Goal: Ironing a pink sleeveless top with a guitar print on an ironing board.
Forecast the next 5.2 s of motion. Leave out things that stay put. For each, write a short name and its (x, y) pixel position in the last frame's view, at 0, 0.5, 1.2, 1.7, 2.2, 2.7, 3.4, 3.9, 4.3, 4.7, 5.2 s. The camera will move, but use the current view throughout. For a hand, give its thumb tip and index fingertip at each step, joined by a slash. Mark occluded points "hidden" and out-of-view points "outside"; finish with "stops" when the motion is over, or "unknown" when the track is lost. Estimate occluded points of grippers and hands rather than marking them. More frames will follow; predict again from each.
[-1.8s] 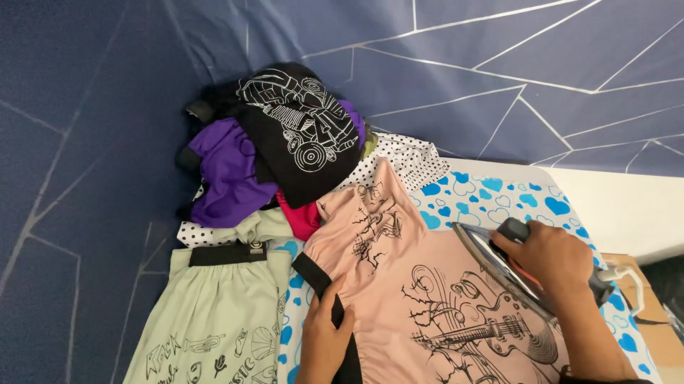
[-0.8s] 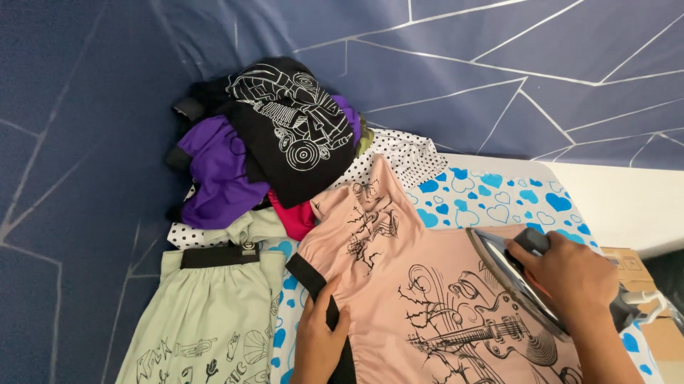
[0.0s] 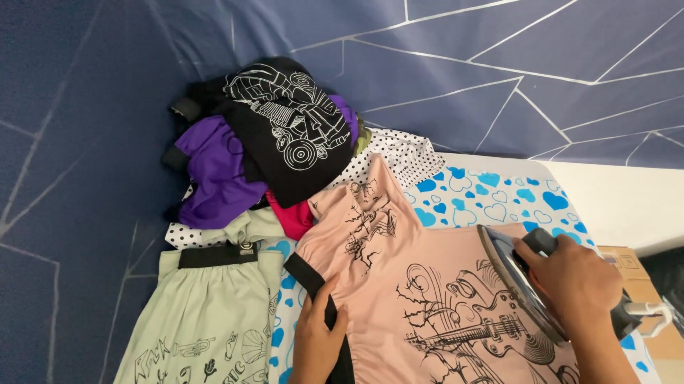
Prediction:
grey steam iron: (545, 283) (540, 268) (538, 276) (539, 297) (521, 299) (510, 279) (488, 281) (505, 285) (559, 177) (540, 164) (547, 159)
right hand: (515, 238)/(558, 262) (507, 224)/(549, 247) (510, 233)/(550, 260) (507, 256)/(550, 282) (490, 280)/(523, 271) (479, 262)/(509, 255) (456, 265)/(490, 266) (474, 268)/(500, 271) (597, 143)/(590, 160) (592, 163)/(583, 166) (517, 230)/(516, 212)

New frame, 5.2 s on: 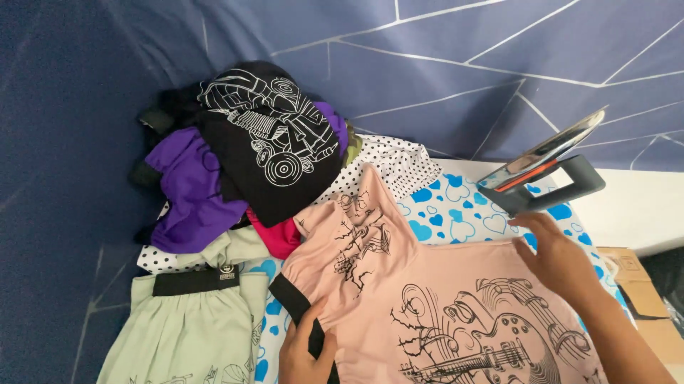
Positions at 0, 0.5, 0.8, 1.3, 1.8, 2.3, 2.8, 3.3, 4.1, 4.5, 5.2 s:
grey steam iron: (543, 174) (543, 174) (543, 174) (543, 174) (541, 170) (495, 279) (475, 321) (502, 338) (438, 365) (450, 370) outside
pink guitar-print garment with black band: (411, 315) (420, 280) (411, 285) (419, 294) (417, 299) (417, 299) (417, 299) (421, 296) (417, 304) stops
left hand: (328, 335)/(325, 300) (309, 265)/(299, 224) (325, 329)/(271, 289) (318, 363)/(296, 308) (324, 370)/(286, 330) (319, 366)/(302, 339) (317, 360)/(286, 326) (313, 310)/(279, 290) (324, 373)/(297, 316) (326, 370)/(304, 321) (325, 369)/(331, 338)
right hand: (514, 243)/(513, 223) (492, 206)/(495, 173) (507, 275)/(534, 246) (548, 322)/(567, 301) (570, 167)/(561, 175) (490, 273)/(521, 273) (435, 305)/(470, 290) (462, 324)/(497, 312) (394, 346)/(430, 334) (402, 361)/(438, 341) outside/(482, 370)

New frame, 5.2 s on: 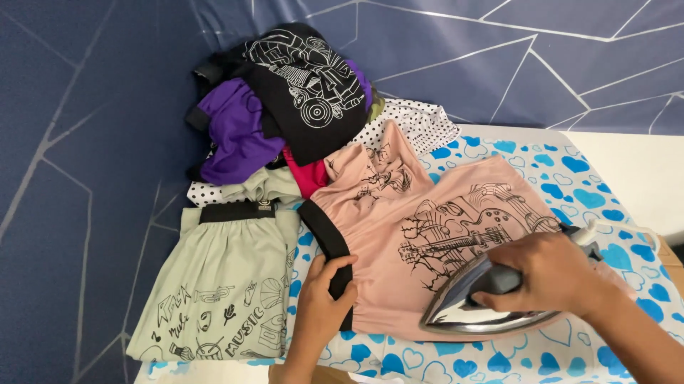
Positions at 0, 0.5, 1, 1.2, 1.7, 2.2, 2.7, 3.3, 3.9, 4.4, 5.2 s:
grey steam iron: (502, 293) (442, 302) (517, 278) (477, 283) (452, 288) (498, 272) (449, 264) (478, 260) (479, 237) (424, 246) (542, 241)
left hand: (352, 283)/(358, 258) (354, 280)/(357, 261) (350, 263)/(352, 255) (346, 262)/(352, 252) (338, 261)/(344, 250) (340, 262)/(345, 251) (342, 257)/(350, 233) (339, 257)/(348, 239) (337, 241)/(347, 215) (340, 240)/(349, 219) (339, 249)/(348, 227)
right hand: (478, 297)/(501, 284) (405, 304)/(439, 282) (479, 262)/(515, 262) (441, 274)/(481, 268) (417, 285)/(443, 264) (465, 265)/(493, 244) (414, 259)/(440, 238) (440, 250)/(468, 233) (447, 222)/(474, 208) (383, 237)/(408, 215) (500, 201)/(548, 221)

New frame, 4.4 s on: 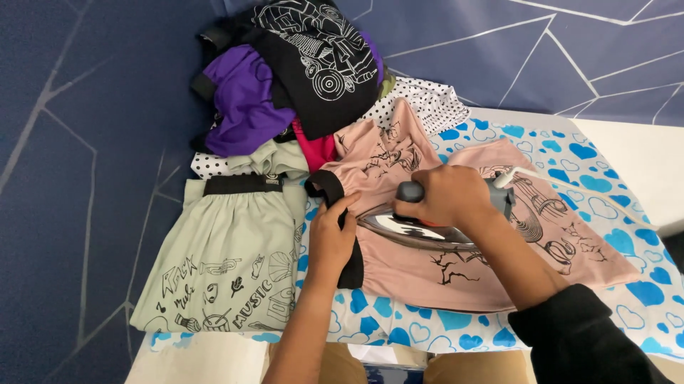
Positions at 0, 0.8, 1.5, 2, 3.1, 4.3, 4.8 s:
grey steam iron: (433, 220) (551, 217) (555, 210) (559, 226) (571, 283) (559, 256) (461, 264)
left hand: (350, 212)/(359, 191) (349, 221)/(358, 199) (350, 220)/(359, 200) (350, 220)/(358, 199) (353, 219)/(354, 196) (352, 246)/(309, 208) (365, 240)/(335, 209)
right hand: (394, 209)/(419, 190) (513, 176)/(558, 197) (522, 162)/(567, 193) (526, 199)/(559, 210) (544, 284)/(562, 272) (521, 225)/(555, 235) (425, 245)/(462, 246)

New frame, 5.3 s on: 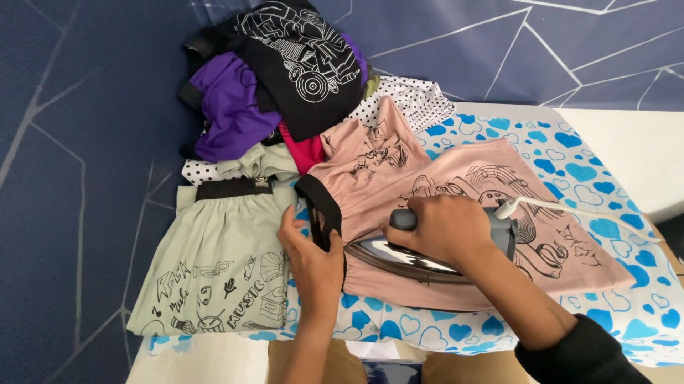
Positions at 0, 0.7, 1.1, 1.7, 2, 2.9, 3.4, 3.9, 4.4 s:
grey steam iron: (427, 247) (518, 224) (449, 233) (444, 245) (529, 234) (456, 221) (446, 223) (500, 212) (421, 226)
left hand: (331, 234)/(291, 207) (342, 223)/(322, 197) (337, 217)/(330, 222) (319, 222)/(311, 205) (335, 219)/(311, 216) (343, 216)/(335, 221) (326, 209)/(319, 209) (343, 218)/(334, 232) (335, 216)/(326, 213)
right hand: (387, 237)/(417, 223) (476, 192)/(516, 206) (413, 221)/(438, 208) (405, 234)/(436, 217) (486, 202)/(528, 214) (418, 205)/(446, 194) (405, 207)/(433, 196) (457, 178)/(500, 192) (382, 217)/(411, 200)

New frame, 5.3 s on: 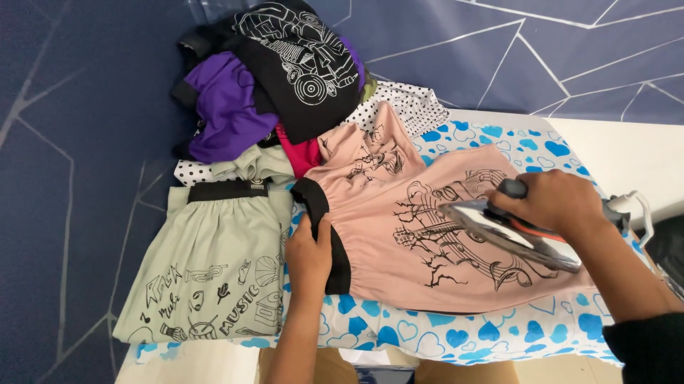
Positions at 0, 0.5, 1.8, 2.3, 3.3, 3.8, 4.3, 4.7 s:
grey steam iron: (524, 224) (521, 223) (483, 255) (458, 257) (451, 261) (468, 274) (449, 284) (432, 274)
left hand: (325, 216)/(321, 223) (357, 263)/(307, 219) (339, 253)/(342, 235) (338, 253)/(340, 237) (347, 257)/(347, 239) (407, 318)/(404, 316) (360, 285)/(357, 278) (351, 250)/(332, 234)
right hand: (486, 192)/(522, 204) (482, 200)/(514, 205) (450, 239)/(481, 234) (424, 244)/(453, 235) (414, 246)/(448, 240) (443, 258)/(477, 253) (419, 277)/(451, 259) (397, 266)/(427, 249)

